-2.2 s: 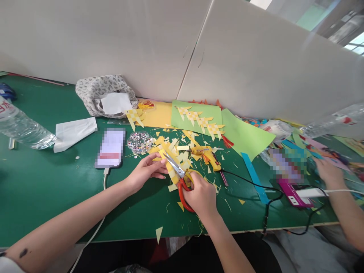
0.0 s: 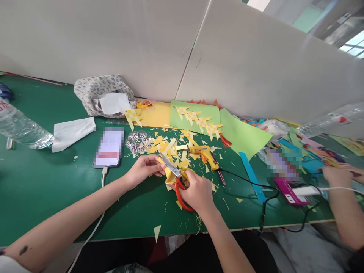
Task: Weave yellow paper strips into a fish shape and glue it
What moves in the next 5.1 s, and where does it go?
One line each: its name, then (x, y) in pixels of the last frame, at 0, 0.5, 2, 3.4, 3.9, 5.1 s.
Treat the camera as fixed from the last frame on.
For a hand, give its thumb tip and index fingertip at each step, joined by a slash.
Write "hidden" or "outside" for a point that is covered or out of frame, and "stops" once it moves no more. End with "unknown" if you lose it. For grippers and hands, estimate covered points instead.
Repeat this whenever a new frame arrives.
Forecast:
scissors with red and yellow handles: (178, 177) (178, 175) (191, 173) (202, 172) (206, 169) (184, 162)
woven yellow paper fish: (171, 170) (171, 170) (168, 166) (175, 166) (163, 160) (169, 184)
left hand: (166, 165)/(165, 167) (165, 164)/(164, 165) (165, 162)/(160, 158) (158, 154)/(159, 150) (168, 167)/(165, 161) (167, 182)/(169, 177)
right hand: (174, 181)/(185, 181) (174, 181)/(184, 181) (182, 175)/(191, 177) (179, 182)/(183, 174) (186, 170)/(192, 171) (174, 176)/(175, 167)

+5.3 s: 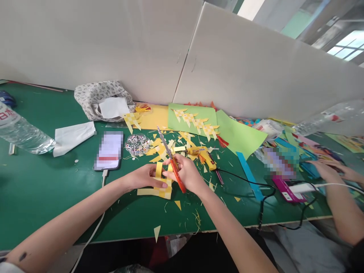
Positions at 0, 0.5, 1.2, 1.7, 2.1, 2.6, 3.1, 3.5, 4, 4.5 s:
scissors with red and yellow handles: (173, 162) (180, 171) (175, 175) (174, 175) stops
woven yellow paper fish: (162, 184) (161, 168) (161, 170) (161, 171) (161, 172) (161, 172) (159, 170) (159, 170) (159, 173) (159, 173)
left hand: (167, 184)/(166, 178) (162, 162)/(160, 160) (162, 164)/(162, 162) (162, 163)/(161, 163) (162, 163)/(159, 164) (162, 163)/(158, 163) (159, 158)/(157, 156) (159, 157)/(155, 157) (159, 159)/(155, 161) (159, 158)/(155, 161)
right hand: (163, 172)/(167, 164) (174, 178)/(184, 169) (170, 182)/(180, 173) (168, 182)/(178, 174) (168, 183)/(178, 179) (167, 182)/(178, 181) stops

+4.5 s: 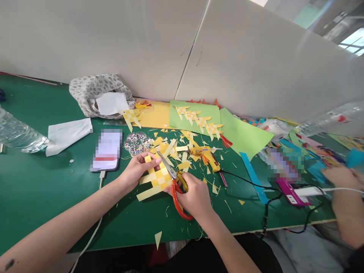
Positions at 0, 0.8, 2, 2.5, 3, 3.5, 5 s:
scissors with red and yellow handles: (175, 178) (184, 172) (190, 169) (178, 175) stops
woven yellow paper fish: (160, 177) (162, 176) (166, 158) (165, 162) (164, 156) (165, 166) (168, 168)
left hand: (161, 160)/(157, 163) (163, 164)/(160, 164) (160, 159)/(157, 160) (162, 160)/(159, 162) (159, 158)/(156, 159) (163, 163)/(160, 164) (165, 166)/(163, 166)
right hand: (168, 185)/(180, 187) (176, 180)/(187, 183) (180, 176)/(189, 175) (174, 180)/(185, 177) (174, 181)/(184, 177) (173, 180)/(184, 178) (174, 182)/(185, 181)

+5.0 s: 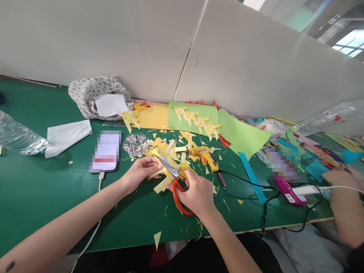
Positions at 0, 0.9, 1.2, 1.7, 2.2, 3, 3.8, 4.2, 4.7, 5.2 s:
scissors with red and yellow handles: (176, 176) (176, 176) (176, 177) (176, 178) (175, 178) (175, 178) (173, 180) (172, 181) (192, 169) (200, 167)
woven yellow paper fish: (167, 168) (165, 170) (165, 171) (164, 171) (164, 175) (165, 177) (164, 177) (163, 177) (168, 162) (174, 166)
left hand: (163, 166)/(161, 166) (161, 163)/(159, 163) (160, 165)/(160, 162) (160, 165)/(161, 162) (161, 169)/(162, 167) (163, 170)/(162, 168) (163, 172)/(163, 169) (161, 173)/(162, 169) (159, 159)/(155, 160) (166, 173)/(161, 165)
right hand: (172, 182)/(184, 181) (172, 182)/(183, 181) (171, 185)/(184, 182) (172, 184)/(185, 184) (169, 188)/(182, 179) (167, 191)/(182, 182) (167, 193)/(181, 184) (167, 191)/(179, 182) (179, 175)/(187, 177) (182, 173)/(191, 171)

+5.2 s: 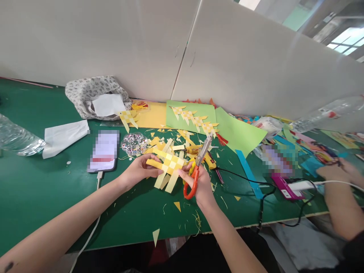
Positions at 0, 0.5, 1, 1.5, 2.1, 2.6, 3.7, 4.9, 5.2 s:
scissors with red and yellow handles: (197, 165) (208, 163) (193, 167) (201, 164) (206, 162) (214, 163) (191, 169) (205, 165) (207, 164)
woven yellow paper fish: (172, 164) (178, 158) (168, 164) (173, 176) (174, 168) (182, 161) (161, 179) (169, 178) (169, 168)
left hand: (164, 171)/(159, 163) (160, 165)/(158, 161) (163, 168)/(160, 165) (166, 179)/(165, 170) (157, 158)/(154, 153) (154, 153)/(152, 152) (159, 159)/(166, 161) (163, 174)/(162, 163) (159, 161)/(156, 158)
right hand: (179, 171)/(188, 169) (188, 165)/(196, 166) (174, 175)/(183, 171) (181, 170)/(190, 167) (184, 170)/(193, 166) (191, 165)/(201, 164) (172, 178)/(181, 174) (184, 169)/(193, 169) (186, 166)/(196, 167)

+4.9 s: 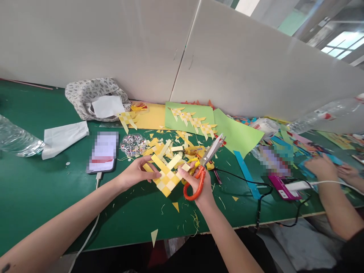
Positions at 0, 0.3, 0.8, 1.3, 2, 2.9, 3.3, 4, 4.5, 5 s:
scissors with red and yellow handles: (202, 165) (205, 164) (183, 170) (171, 173) (172, 175) (172, 175) (171, 175) (172, 175) (189, 168) (175, 172)
woven yellow paper fish: (167, 178) (167, 169) (161, 168) (163, 171) (163, 172) (161, 174) (160, 174) (161, 174) (157, 167) (156, 170)
left hand: (161, 174)/(160, 164) (157, 162)/(154, 159) (154, 157)/(154, 158) (159, 163)/(157, 166) (160, 164)/(158, 167) (157, 161)/(154, 163) (156, 160)/(155, 162) (158, 163)/(158, 164) (153, 155)/(148, 156) (157, 162)/(154, 160)
right hand: (181, 169)/(191, 169) (184, 167)/(194, 167) (173, 176)/(185, 169) (165, 179)/(177, 172) (165, 180)/(177, 176) (164, 181)/(177, 180) (164, 181)/(176, 181) (166, 180)/(177, 183) (178, 170)/(186, 171) (168, 177)/(179, 170)

